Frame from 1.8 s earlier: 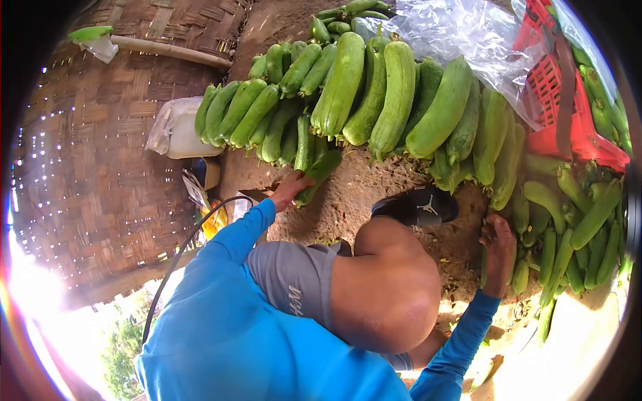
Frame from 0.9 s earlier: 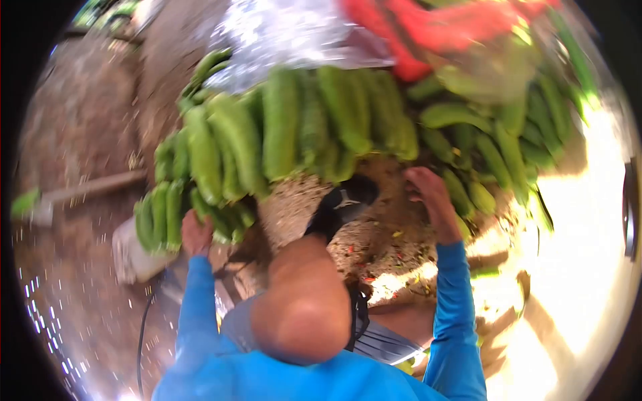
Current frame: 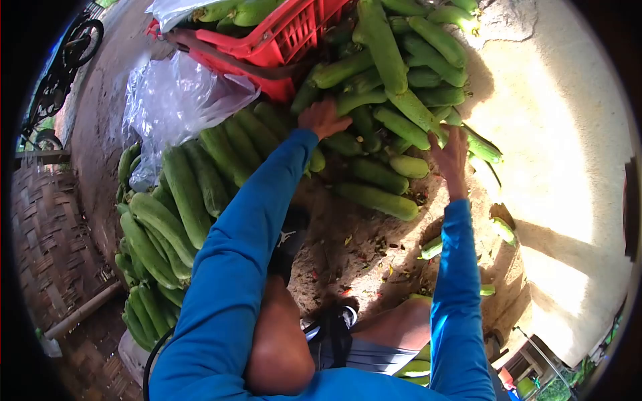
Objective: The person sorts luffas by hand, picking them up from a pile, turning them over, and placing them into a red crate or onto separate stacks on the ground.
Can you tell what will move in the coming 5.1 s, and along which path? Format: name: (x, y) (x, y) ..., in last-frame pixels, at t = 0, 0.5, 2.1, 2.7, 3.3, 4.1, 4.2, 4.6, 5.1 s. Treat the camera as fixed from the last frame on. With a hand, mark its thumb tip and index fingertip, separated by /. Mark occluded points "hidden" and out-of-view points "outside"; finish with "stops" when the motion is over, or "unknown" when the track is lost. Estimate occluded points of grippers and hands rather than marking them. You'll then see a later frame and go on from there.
large curved luffa: (359, 99) (194, 195) (156, 218) (156, 218) (156, 218) hidden hidden hidden hidden
long pale green luffa: (416, 113) (416, 113) (376, 151) (291, 188) (416, 191) (445, 246) (451, 270) (444, 302) (433, 296)
long green luffa: (382, 45) (382, 45) (382, 45) (382, 45) (401, 103) (455, 231) (462, 253) (457, 292) (444, 285)
left hand: (351, 118)/(335, 99) (184, 245)/(190, 222) (187, 248)/(187, 230) (290, 191)/(300, 180) (401, 130)/(378, 108) (463, 246)/(458, 233) (466, 265)/(464, 254) (453, 295)/(462, 286) (456, 268)/(455, 261)
right hand: (430, 132)/(443, 123) (415, 137)/(427, 128) (406, 171)/(381, 185) (342, 196)/(316, 200) (433, 194)/(416, 183) (459, 266)/(453, 249) (462, 291)/(460, 275) (450, 323)/(449, 311) (451, 301)/(458, 301)

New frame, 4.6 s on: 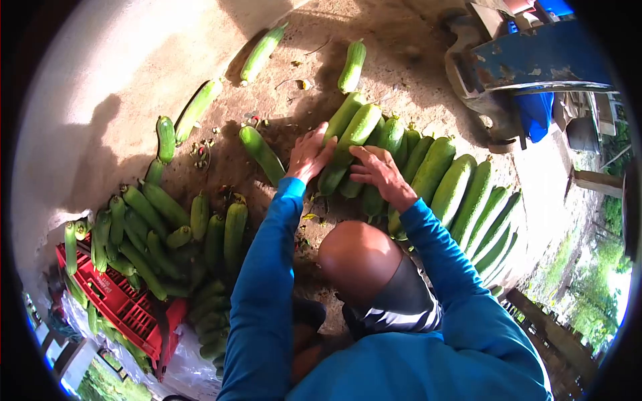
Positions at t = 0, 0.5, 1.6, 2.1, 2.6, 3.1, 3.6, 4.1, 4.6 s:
long pale green luffa: (350, 146) (329, 164) stops
long green luffa: (338, 124) (317, 141) stops
medium green luffa: (262, 153) (262, 153) (289, 94) (310, 73) (164, 159) stops
plump light green luffa: (351, 66) (351, 66) (351, 66) (332, 72) (307, 80) (248, 56) (249, 57) (282, 82) (260, 128)
striped green luffa: (166, 138) (166, 138) (166, 138) (169, 132) (207, 110) (204, 126) (213, 131) (224, 141) (230, 117)
slender pale luffa: (198, 108) (198, 108) (198, 108) (198, 108) (194, 105) (210, 105) (199, 119) (205, 122) (187, 145)
left hand: (334, 140)/(325, 121) (261, 186)/(257, 183) (183, 185)/(182, 183) (172, 145)/(157, 143) (208, 125)/(192, 116) (206, 140)/(198, 137) (211, 136)/(200, 133) (210, 137)/(208, 143) (233, 152)/(235, 143)
right hand: (364, 160)/(357, 145) (335, 152)/(339, 136) (302, 83)/(305, 78) (332, 57)/(348, 56) (295, 59)/(286, 74) (243, 40)/(254, 40) (243, 40)/(257, 48) (274, 62)/(273, 77) (259, 108)/(249, 114)

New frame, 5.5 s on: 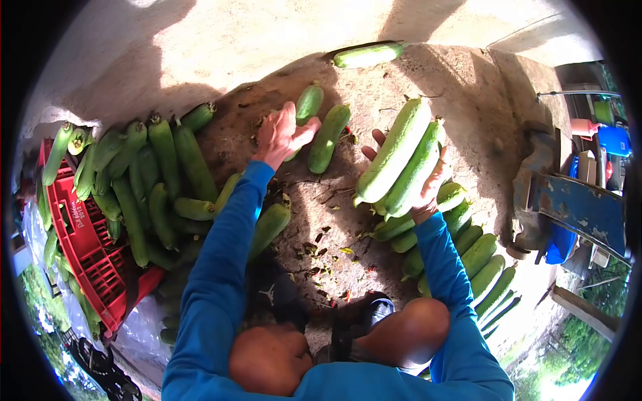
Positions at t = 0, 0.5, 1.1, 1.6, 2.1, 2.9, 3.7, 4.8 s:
medium green luffa: (329, 138) (358, 143) (372, 99) (407, 91) (390, 128) outside outside outside
plump light green luffa: (413, 170) (426, 125) (430, 133) (425, 138) (422, 157) (365, 383) outside outside
striped green luffa: (394, 150) (406, 109) (415, 120) (410, 125) (401, 145) (337, 364) outside outside
slender pale luffa: (305, 108) (343, 122) (382, 74) (377, 98) (370, 126) outside outside hidden
light green luffa: (368, 55) (368, 55) (385, 57) (383, 75) (353, 120) outside outside outside
left hand: (316, 125)/(297, 115) (357, 159)/(342, 135) (379, 102)/(365, 83) (398, 59)/(389, 72) (339, 91)/(354, 102) outside/(236, 393) outside outside
right hand: (450, 145)/(394, 123) (458, 100)/(410, 85) (458, 112)/(421, 97) (452, 120)/(423, 101) (447, 132)/(424, 123) (333, 395)/(312, 374) outside outside

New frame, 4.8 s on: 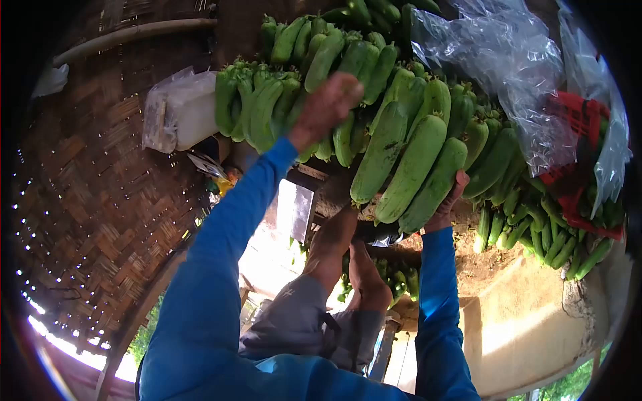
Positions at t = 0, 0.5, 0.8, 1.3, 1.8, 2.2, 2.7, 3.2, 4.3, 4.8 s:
medium green luffa: (379, 152) (283, 74) (281, 38) (278, 47) hidden hidden hidden hidden hidden hidden
plump light green luffa: (433, 185) (411, 181) (394, 183) (375, 167) (271, 157) (245, 109) (228, 114) hidden hidden hidden
striped green luffa: (411, 168) (388, 169) (375, 176) (357, 160) (274, 114) (274, 114) (274, 114) (274, 114) hidden hidden
left hand: (360, 88)/(354, 78) (288, 69)/(293, 58) (294, 29)/(283, 25) (305, 79)/(299, 62) (255, 175)/(245, 136) (233, 123)/(220, 105) (225, 153)/(236, 155) (229, 146)/(247, 153) (415, 234)/(409, 227) (508, 222)/(518, 218)
right hand: (466, 168)/(437, 142) (426, 157)/(377, 148) (401, 160)/(362, 156) (377, 135)/(339, 138) (250, 148)/(255, 153) (246, 154)/(251, 153) (361, 195)/(357, 198) (390, 212)/(383, 212) (486, 253)/(485, 255) (515, 244)/(516, 237)

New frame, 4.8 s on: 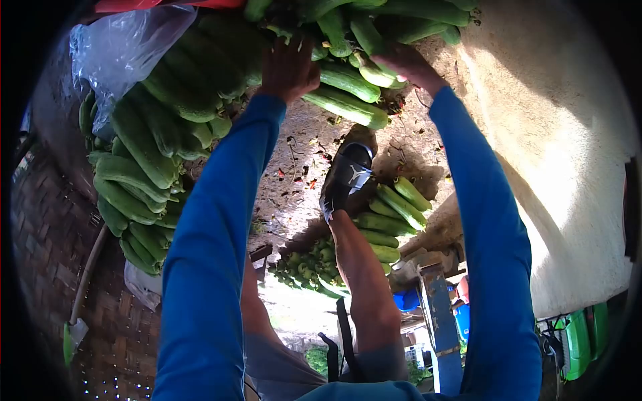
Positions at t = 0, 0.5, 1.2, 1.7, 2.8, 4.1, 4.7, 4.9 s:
pair of green luffas: (347, 81) (360, 100) (383, 124) (389, 125) (67, 188) (101, 222) (109, 215) (109, 215)
bunch of short luffas: (303, 48) (315, 53) (339, 94) (362, 114) (113, 253) (128, 257) (128, 257) hidden
left hand: (314, 64)/(310, 41) (307, 62)/(309, 31) (336, 86)/(337, 91) (357, 108)/(364, 111) (98, 271)/(101, 252) (94, 245)/(103, 232) (110, 227)/(112, 227) (102, 233)/(104, 230)
right hand: (375, 58)/(379, 49) (386, 112)/(382, 84) (406, 132)/(386, 130) (404, 131)/(386, 129) (51, 208)/(63, 199) (98, 244)/(107, 232) (140, 266)/(144, 258) (189, 257)/(199, 253)

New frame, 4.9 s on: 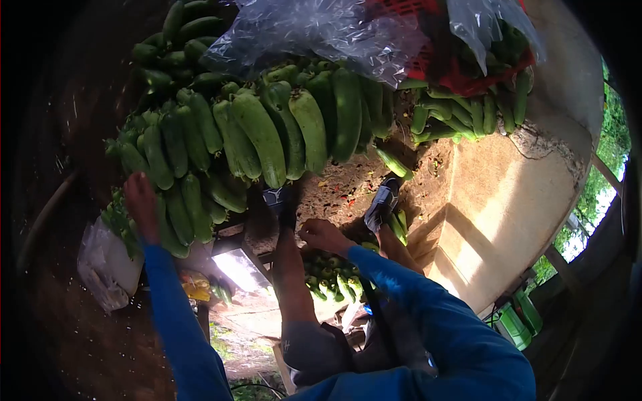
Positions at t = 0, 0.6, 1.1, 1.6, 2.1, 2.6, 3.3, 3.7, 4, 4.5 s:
small green luffa: hidden (442, 108) (428, 109) (394, 167) (156, 200) (142, 153) (177, 157) stops
long dark ridged luffa: (393, 162) (393, 162) (393, 162) (393, 162) (393, 162) (393, 162) (400, 146) (420, 167) (438, 171) (411, 189)
long straight luffa: hidden (455, 97) (455, 97) (455, 97) (455, 97) (455, 97) (455, 97) (463, 99) (440, 130) (404, 188)
left hand: (145, 173)/(144, 171) (380, 199)/(375, 199) (397, 184)/(392, 185) (404, 185)/(384, 179) (175, 209)/(163, 201) (150, 166)/(135, 169) (398, 180)/(397, 177) (449, 107)/(454, 93) (442, 143)/(432, 134) (406, 205)/(398, 192)
right hand: (300, 233)/(304, 231) (418, 146)/(423, 140) (428, 120)/(435, 106) (404, 210)/(399, 196) (365, 206)/(364, 206) (373, 201)/(372, 205) (404, 156)/(416, 140) (421, 173)/(417, 171) (440, 178)/(430, 174) (416, 194)/(403, 195)

